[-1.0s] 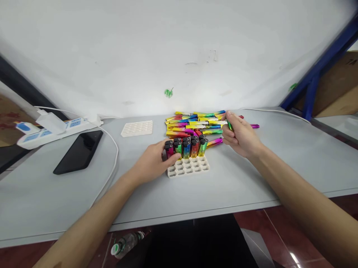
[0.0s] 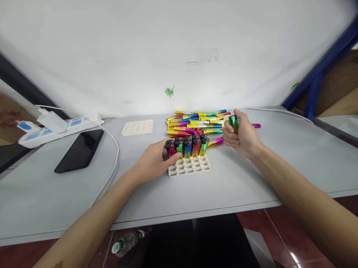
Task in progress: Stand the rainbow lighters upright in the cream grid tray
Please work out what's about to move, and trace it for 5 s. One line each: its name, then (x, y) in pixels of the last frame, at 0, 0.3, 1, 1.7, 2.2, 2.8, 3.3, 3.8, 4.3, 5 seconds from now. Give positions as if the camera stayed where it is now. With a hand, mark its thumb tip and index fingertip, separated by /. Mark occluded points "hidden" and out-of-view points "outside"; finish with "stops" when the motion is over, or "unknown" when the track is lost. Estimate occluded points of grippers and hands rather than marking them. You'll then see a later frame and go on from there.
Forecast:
green and gold lighter: (234, 124) (231, 127) (227, 130) (228, 129) (228, 129) (227, 128) (190, 157) (184, 161) (178, 155) (177, 155)
left hand: (180, 154)/(177, 150) (180, 154)/(177, 149) (181, 154)/(177, 150) (182, 155)/(179, 145) (175, 160)/(177, 151) (173, 161)/(175, 154) (177, 162)/(183, 147) (189, 167)/(187, 148) (186, 162)/(184, 148) (185, 162)/(180, 149)
right hand: (233, 109)/(235, 129) (227, 116)/(233, 132) (222, 119)/(230, 136) (224, 119)/(231, 134) (224, 117)/(231, 133) (226, 116)/(230, 129) (193, 164)/(190, 156) (189, 166)/(182, 158) (193, 157)/(186, 147) (216, 144)/(217, 142)

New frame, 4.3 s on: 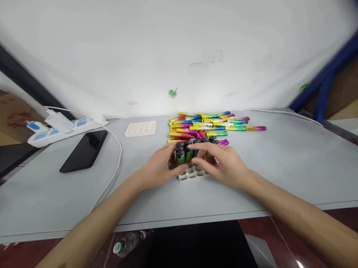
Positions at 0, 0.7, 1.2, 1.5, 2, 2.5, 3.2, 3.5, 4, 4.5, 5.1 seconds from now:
magenta and gold lighter: (222, 143) (223, 144) (234, 126) (228, 130) (227, 132) (237, 128) (235, 131) (232, 133) (231, 132) (227, 137) (227, 137)
left hand: (189, 165)/(187, 150) (187, 164)/(183, 151) (187, 164)/(181, 154) (187, 164)/(180, 155) (188, 164)/(182, 152) (187, 164)/(178, 158) stops
right hand: (196, 160)/(189, 150) (219, 146)/(221, 144) (228, 120)/(230, 125) (227, 120)/(220, 130) (219, 125)/(225, 128) (239, 108)/(235, 130) (231, 123)/(234, 134) (228, 123)/(230, 137) (230, 120)/(229, 135) (224, 130)/(227, 140) (224, 129)/(219, 135)

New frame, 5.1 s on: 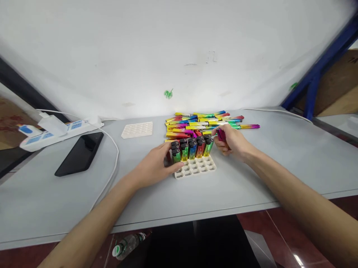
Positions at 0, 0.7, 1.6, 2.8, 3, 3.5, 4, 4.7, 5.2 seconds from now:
magenta and gold lighter: (222, 136) (227, 126) (184, 156) stops
green and gold lighter: (209, 132) (209, 132) (209, 132) (220, 130) (229, 120) (223, 134) stops
left hand: (183, 163)/(176, 156) (184, 164)/(178, 153) (186, 164)/(181, 149) (182, 163)/(175, 151) (182, 163)/(176, 150) (182, 163)/(174, 153) stops
right hand: (218, 128)/(214, 134) (225, 117)/(222, 128) (189, 159)/(185, 155) (217, 122)/(220, 124) (224, 115)/(221, 120) (217, 118)/(217, 123) (220, 117)/(217, 135) (217, 128)/(212, 128) (218, 126)/(215, 127)

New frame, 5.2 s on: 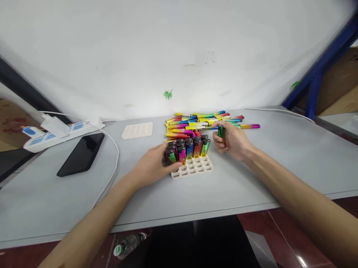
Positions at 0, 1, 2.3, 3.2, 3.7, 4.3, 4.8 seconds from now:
green and gold lighter: (222, 132) (221, 132) (223, 137) (192, 158) (190, 155) stops
right hand: (217, 126)/(214, 127) (221, 121)/(224, 136) (220, 126)/(221, 133) (195, 158)/(198, 152) (195, 157)/(194, 155) (228, 129)/(229, 122) (224, 128)/(224, 125)

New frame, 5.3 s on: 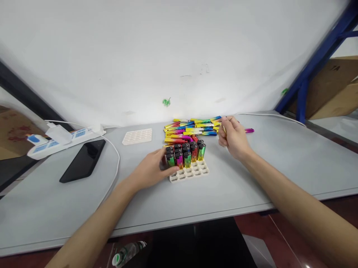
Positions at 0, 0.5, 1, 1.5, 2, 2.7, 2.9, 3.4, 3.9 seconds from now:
silver and gold lighter: (223, 128) (219, 130) (222, 130) (218, 133) (222, 133) (216, 137) (216, 138) (218, 137) (213, 144)
right hand: (223, 116)/(221, 123) (215, 121)/(217, 129) (221, 120)/(216, 132) (220, 118)/(215, 135) (219, 125)/(223, 136) (213, 124)/(217, 141) (213, 128)/(218, 141) (217, 120)/(211, 138) (219, 131)/(216, 135)

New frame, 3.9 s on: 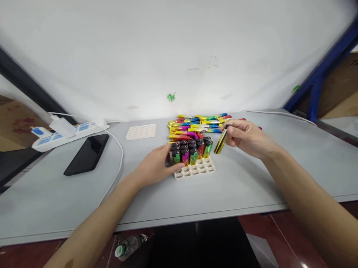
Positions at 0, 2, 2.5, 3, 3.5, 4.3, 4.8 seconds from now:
silver and gold lighter: (221, 141) (224, 240) (215, 149) (202, 154) stops
right hand: (228, 127)/(224, 132) (224, 249)/(212, 242) (210, 137)/(207, 133) (203, 154)/(201, 148) (205, 155)/(199, 151) (226, 133)/(229, 128) (229, 135)/(235, 136)

